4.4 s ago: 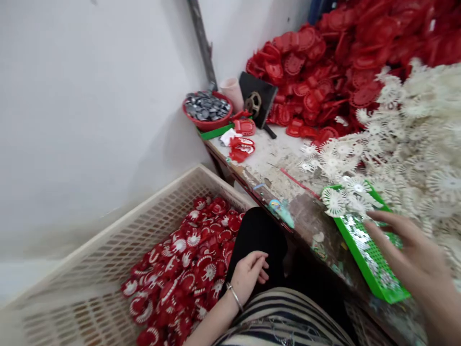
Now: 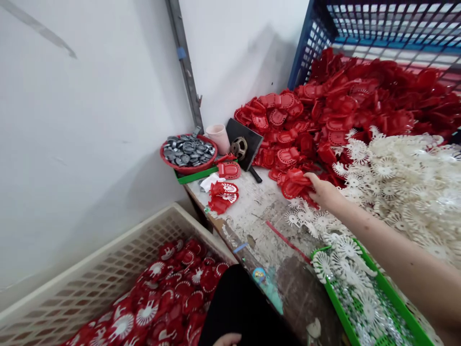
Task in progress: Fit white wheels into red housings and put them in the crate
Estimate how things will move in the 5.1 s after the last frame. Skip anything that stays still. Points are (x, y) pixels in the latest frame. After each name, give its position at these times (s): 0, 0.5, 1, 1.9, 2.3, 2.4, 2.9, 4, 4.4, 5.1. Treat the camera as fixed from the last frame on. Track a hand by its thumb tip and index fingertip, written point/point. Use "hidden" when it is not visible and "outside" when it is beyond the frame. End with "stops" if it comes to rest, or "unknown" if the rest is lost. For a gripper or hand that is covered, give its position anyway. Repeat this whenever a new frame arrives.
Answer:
red plastic housing: (299, 180) (320, 199) (353, 190) (396, 236) (422, 263) (425, 270) outside outside outside outside
red plastic housing: hidden hidden hidden hidden (361, 256) (363, 258) (368, 267) stops
red plastic housing: hidden hidden hidden hidden (363, 231) (366, 234) (370, 238) stops
right hand: (310, 191)/(304, 177) (328, 214)/(325, 196) (356, 205)/(354, 192) unknown

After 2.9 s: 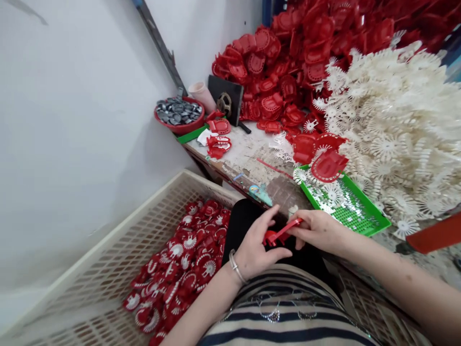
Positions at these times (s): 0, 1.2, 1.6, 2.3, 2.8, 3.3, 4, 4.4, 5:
red plastic housing: (283, 231) (279, 232) (282, 236) (274, 233) (276, 237) (259, 213) (256, 173) (263, 178) (263, 178)
red plastic housing: (328, 165) (328, 165) (328, 165) (328, 165) (328, 165) (328, 165) (335, 162) (308, 190) (288, 218)
white fan-shaped wheel: hidden hidden (281, 224) (274, 226) (274, 229) (258, 206) (258, 168) (262, 173) (262, 173)
left hand: (286, 247)/(279, 213) (282, 239)/(276, 221) (283, 246)/(278, 220) (268, 224)/(268, 218) (270, 230)/(270, 219) (256, 205)/(254, 197) (254, 164)/(249, 158) (276, 177)/(285, 189) (282, 205)/(280, 193)

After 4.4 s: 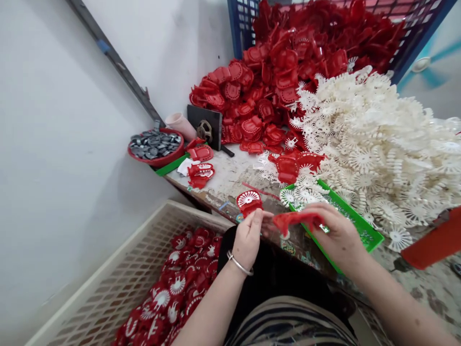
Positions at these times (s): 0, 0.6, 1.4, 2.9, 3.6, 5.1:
red plastic housing: (295, 221) (280, 252) (277, 266) (273, 272) (272, 266) (270, 270)
white fan-shaped wheel: hidden hidden hidden (334, 210) (271, 253) (269, 261)
left hand: (260, 211)/(273, 218) (271, 240)/(268, 223) (272, 256)/(280, 245) (264, 252)/(272, 253) (248, 251)/(270, 243) (265, 258)/(265, 246)
right hand: (309, 218)/(301, 218) (297, 240)/(290, 227) (303, 198)/(304, 198) (319, 213)/(323, 206) (267, 254)/(273, 247) (290, 239)/(285, 227)

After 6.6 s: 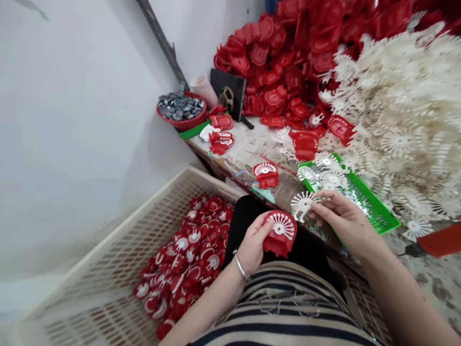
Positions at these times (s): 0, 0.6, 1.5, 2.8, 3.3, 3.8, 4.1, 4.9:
red plastic housing: (279, 234) (274, 228) (277, 230) (275, 233) (284, 241) (289, 244) (293, 247) (295, 241)
white pronged wheel: (303, 205) (272, 223) (276, 225) (275, 228) (285, 236) (289, 239) (294, 242) (295, 237)
orange electric screwdriver: (441, 241) (441, 241) (441, 241) (441, 241) (441, 241) outside outside (393, 150)
left hand: (275, 219)/(276, 214) (273, 221)/(273, 212) (271, 217)/(274, 214) (274, 224)/(271, 216) (287, 232)/(283, 224) (293, 235)/(287, 228) (298, 237)/(292, 229) (296, 232)/(292, 224)
right hand: (313, 205)/(312, 199) (273, 223)/(270, 216) (276, 241)/(278, 219) (309, 239)/(313, 211) unknown

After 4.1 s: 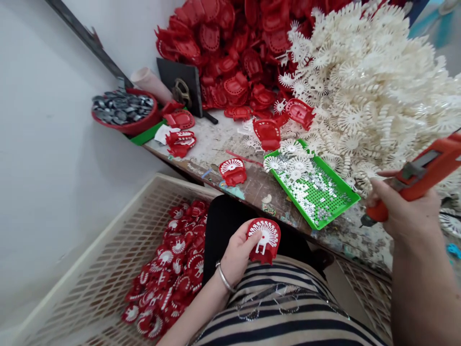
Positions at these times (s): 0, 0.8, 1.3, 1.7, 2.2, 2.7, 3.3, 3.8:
red plastic housing: (263, 240) (265, 234) (266, 233) (266, 234) (267, 224) (259, 227) (256, 232) (257, 232)
white pronged wheel: (264, 235) (265, 229) (266, 229) (267, 230) (267, 220) (259, 221) (255, 226) (257, 227)
orange electric screwdriver: (421, 172) (336, 126) (336, 124) (339, 123) (324, 143) (236, 181) (223, 193) (231, 193)
left hand: (265, 230)/(263, 221) (264, 225)/(264, 217) (265, 224)/(265, 216) (265, 226)/(265, 218) (266, 217)/(265, 208) (258, 216)/(261, 208) (256, 219)/(260, 214) (258, 219)/(261, 214)
right hand: (368, 178)/(382, 174) (304, 142)/(313, 140) (305, 141)/(313, 141) (309, 139)/(316, 139) (312, 142)/(318, 141) (257, 168)/(266, 165) (245, 176)/(254, 170) (245, 180)/(254, 174)

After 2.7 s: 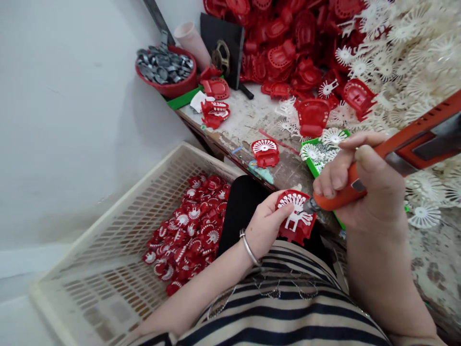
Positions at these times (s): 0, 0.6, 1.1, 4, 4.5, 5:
red plastic housing: (265, 152) (265, 152) (265, 152) (265, 153) (263, 153) (271, 165)
white fan-shaped wheel: (264, 146) (264, 146) (264, 146) (264, 145) (263, 146) (272, 158)
orange electric screwdriver: hidden (361, 165) (359, 168) hidden outside (437, 232)
left hand: (299, 204)/(298, 196) (297, 207)/(297, 202) (298, 207)/(298, 202) (260, 145)/(249, 133) (268, 147)/(251, 134) (280, 158)/(267, 150)
right hand: (352, 147)/(354, 147) (328, 156)/(336, 151) (325, 160)/(336, 155) unknown

